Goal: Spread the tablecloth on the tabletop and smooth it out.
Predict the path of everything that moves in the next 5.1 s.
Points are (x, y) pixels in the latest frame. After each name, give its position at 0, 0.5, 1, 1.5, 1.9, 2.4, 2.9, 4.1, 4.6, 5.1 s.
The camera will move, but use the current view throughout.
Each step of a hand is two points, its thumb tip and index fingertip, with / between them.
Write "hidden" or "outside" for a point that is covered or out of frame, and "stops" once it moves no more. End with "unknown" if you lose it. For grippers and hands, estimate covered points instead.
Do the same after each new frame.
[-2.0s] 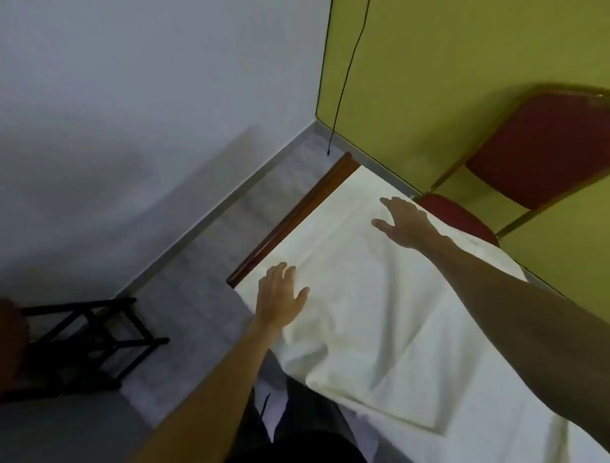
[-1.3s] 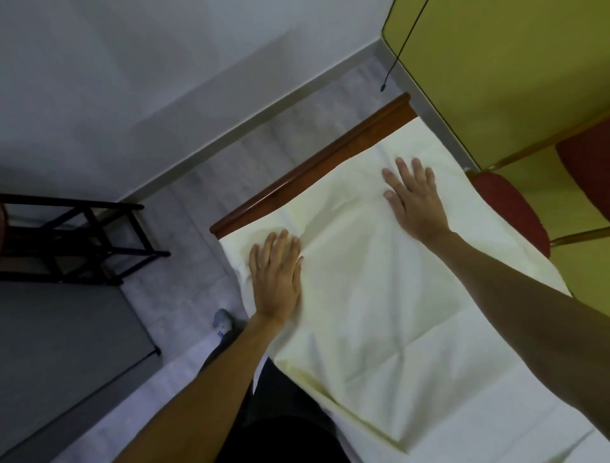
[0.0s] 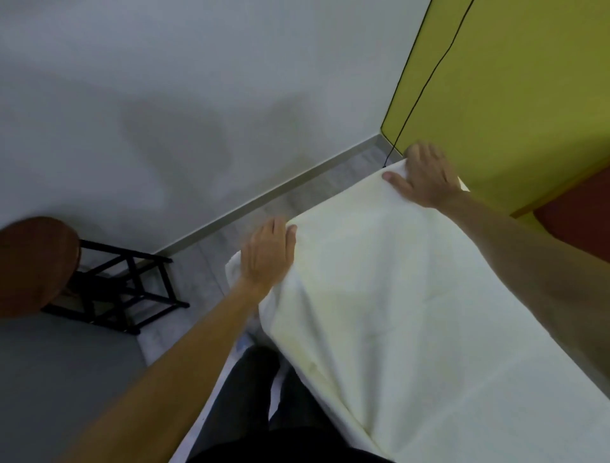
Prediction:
white tablecloth: (429, 334) (394, 289) (392, 306) (403, 327) (406, 334) (405, 326) (402, 321) (397, 309) (403, 327) (456, 371)
left hand: (289, 226)/(282, 236) (270, 199)/(264, 206) (297, 230)/(282, 222) (316, 280)/(300, 248) (330, 293)/(314, 264) (321, 268)/(317, 246) (318, 264)/(299, 234) (314, 267)/(294, 239) (305, 263)/(293, 230) (335, 305)/(342, 273)
right hand: (387, 169)/(414, 164) (359, 153)/(387, 145) (355, 183)/(367, 179) (371, 228)/(388, 205) (383, 245)/(388, 224) (382, 220)/(380, 206) (374, 214)/(386, 196) (366, 209)/(381, 191) (369, 206)/(389, 190) (403, 341)/(434, 337)

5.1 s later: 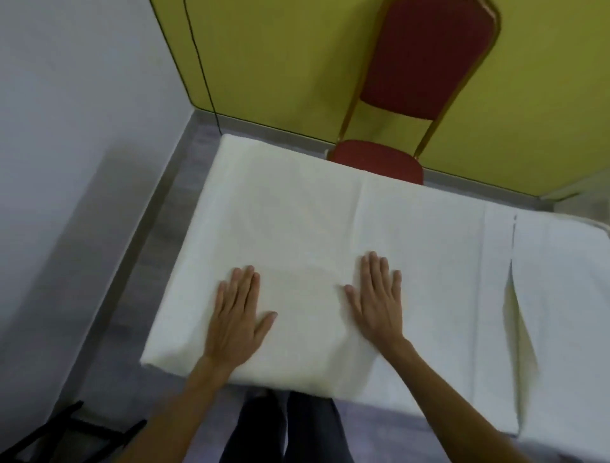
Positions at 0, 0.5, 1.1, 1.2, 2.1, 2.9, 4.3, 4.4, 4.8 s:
white tablecloth: (400, 272) (412, 291) (414, 292) (413, 291) (380, 308) (379, 301) (395, 281) stops
left hand: (271, 313)/(253, 278) (299, 337)/(294, 301) (309, 367)/(302, 327) (282, 365)/(276, 324) (335, 223)/(326, 196) (339, 188)/(330, 163) (391, 378)/(372, 327) (422, 390)/(408, 335) (491, 359)/(519, 329)
right hand: (349, 288)/(367, 261) (357, 332)/(376, 306) (348, 348)/(368, 319) (374, 354)/(395, 326) (353, 216)/(367, 195) (369, 195)/(381, 177) (496, 392)/(518, 362) (509, 403)/(537, 377) (537, 411)/(557, 396)

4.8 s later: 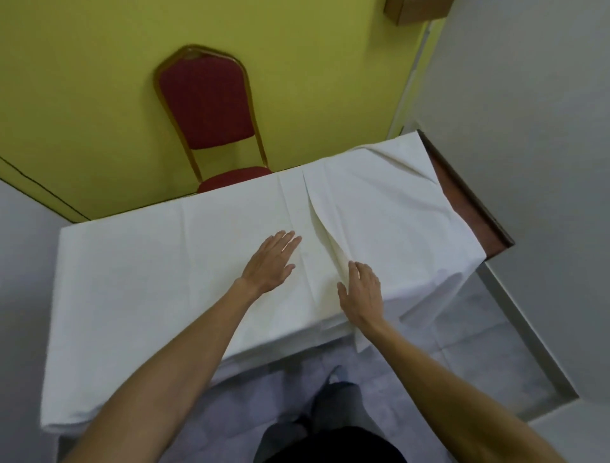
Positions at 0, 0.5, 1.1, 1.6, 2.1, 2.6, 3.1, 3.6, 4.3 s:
white tablecloth: (262, 253) (266, 248) (305, 246) (341, 228) (424, 200) (448, 188) (406, 205) (306, 225) (296, 232)
left hand: (292, 266)/(296, 238) (306, 236)/(318, 216) (311, 178)/(317, 179) (372, 136)/(375, 141) (470, 95)/(464, 102) (500, 111)/(504, 104) (441, 149)/(435, 142) (346, 212)/(333, 204) (313, 263)/(299, 246)
right hand: (338, 281)/(350, 264) (351, 273)/(351, 274) (389, 261)/(386, 261) (468, 219)/(464, 226) (578, 181)/(573, 191) (598, 180)/(594, 190) (502, 197)/(508, 200) (376, 223)/(378, 216) (383, 246)/(389, 227)

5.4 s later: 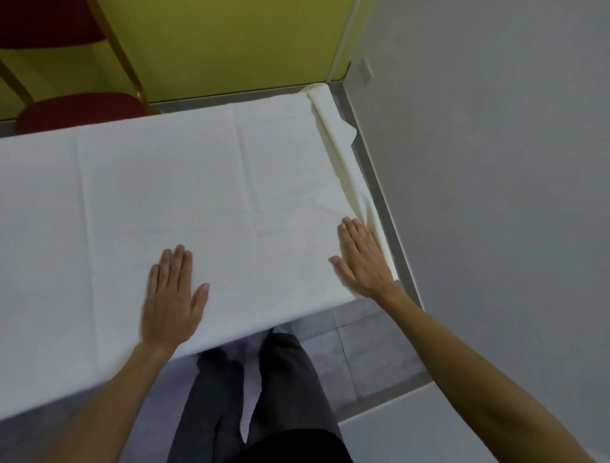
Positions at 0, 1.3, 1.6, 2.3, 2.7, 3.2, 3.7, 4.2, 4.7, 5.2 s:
white tablecloth: (181, 234) (192, 219) (209, 212) (215, 211) (223, 218) (228, 212) (168, 235) stops
left hand: (201, 285)/(182, 256) (189, 133)/(171, 111) (191, 133)/(172, 109) (315, 109)/(285, 107) (314, 119)/(284, 110) (314, 120)/(285, 110) (268, 160)/(238, 150) (249, 266)/(218, 280) (297, 279)/(268, 298) (299, 234)/(272, 253)
right hand: (333, 257)/(344, 226) (206, 126)/(217, 107) (267, 108)/(278, 89) (341, 91)/(326, 74) (344, 91)/(339, 93) (353, 90)/(343, 77) (299, 124)/(303, 97) (282, 145)/(281, 114) (287, 147)/(277, 119) (289, 212)/(259, 202)

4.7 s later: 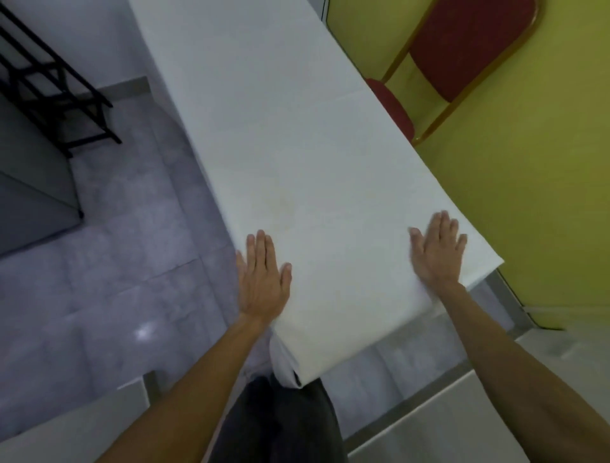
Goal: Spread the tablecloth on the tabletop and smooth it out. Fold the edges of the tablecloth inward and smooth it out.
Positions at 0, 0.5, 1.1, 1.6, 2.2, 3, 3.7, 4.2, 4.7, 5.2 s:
left hand: (284, 264)/(263, 241) (329, 259)/(305, 237) (357, 238)/(334, 217) (343, 268)/(315, 249) (303, 313)/(259, 298) (325, 301)/(286, 279) (362, 249)/(322, 228) (419, 238)/(383, 209) (492, 255)/(470, 218) (514, 283)/(515, 248)
right hand: (413, 229)/(439, 219) (348, 246)/(350, 219) (368, 228)/(365, 202) (398, 230)/(402, 200) (438, 233)/(437, 200) (428, 238)/(427, 206) (427, 213)/(429, 183) (461, 210)/(471, 191) (520, 263)/(524, 247) (536, 302)/(545, 287)

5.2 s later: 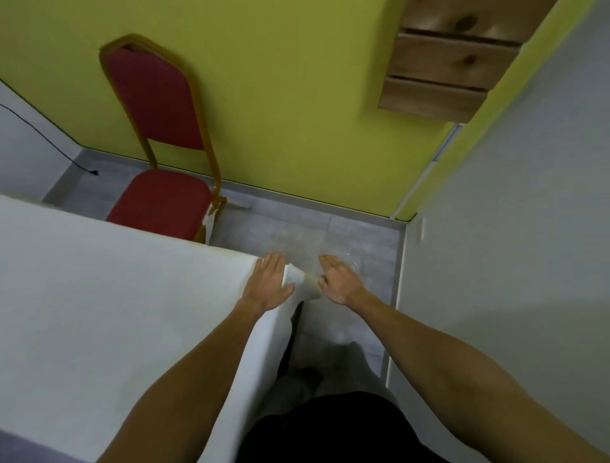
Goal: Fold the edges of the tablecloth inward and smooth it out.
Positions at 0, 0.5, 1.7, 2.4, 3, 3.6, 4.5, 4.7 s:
white tablecloth: (119, 320) (142, 321) (165, 341) (163, 336) (156, 336) (149, 337) stops
left hand: (296, 281)/(282, 253) (296, 268)/(274, 253) (290, 273)/(288, 259) (289, 272)/(290, 270) (298, 269)/(280, 248) (289, 274)/(280, 248) stops
right hand: (322, 276)/(323, 256) (304, 276)/(291, 258) (333, 294)/(329, 292) (295, 277)/(292, 271) (318, 322)/(315, 320) (279, 349)/(285, 333) (298, 277)/(286, 281) (304, 288)/(297, 295)

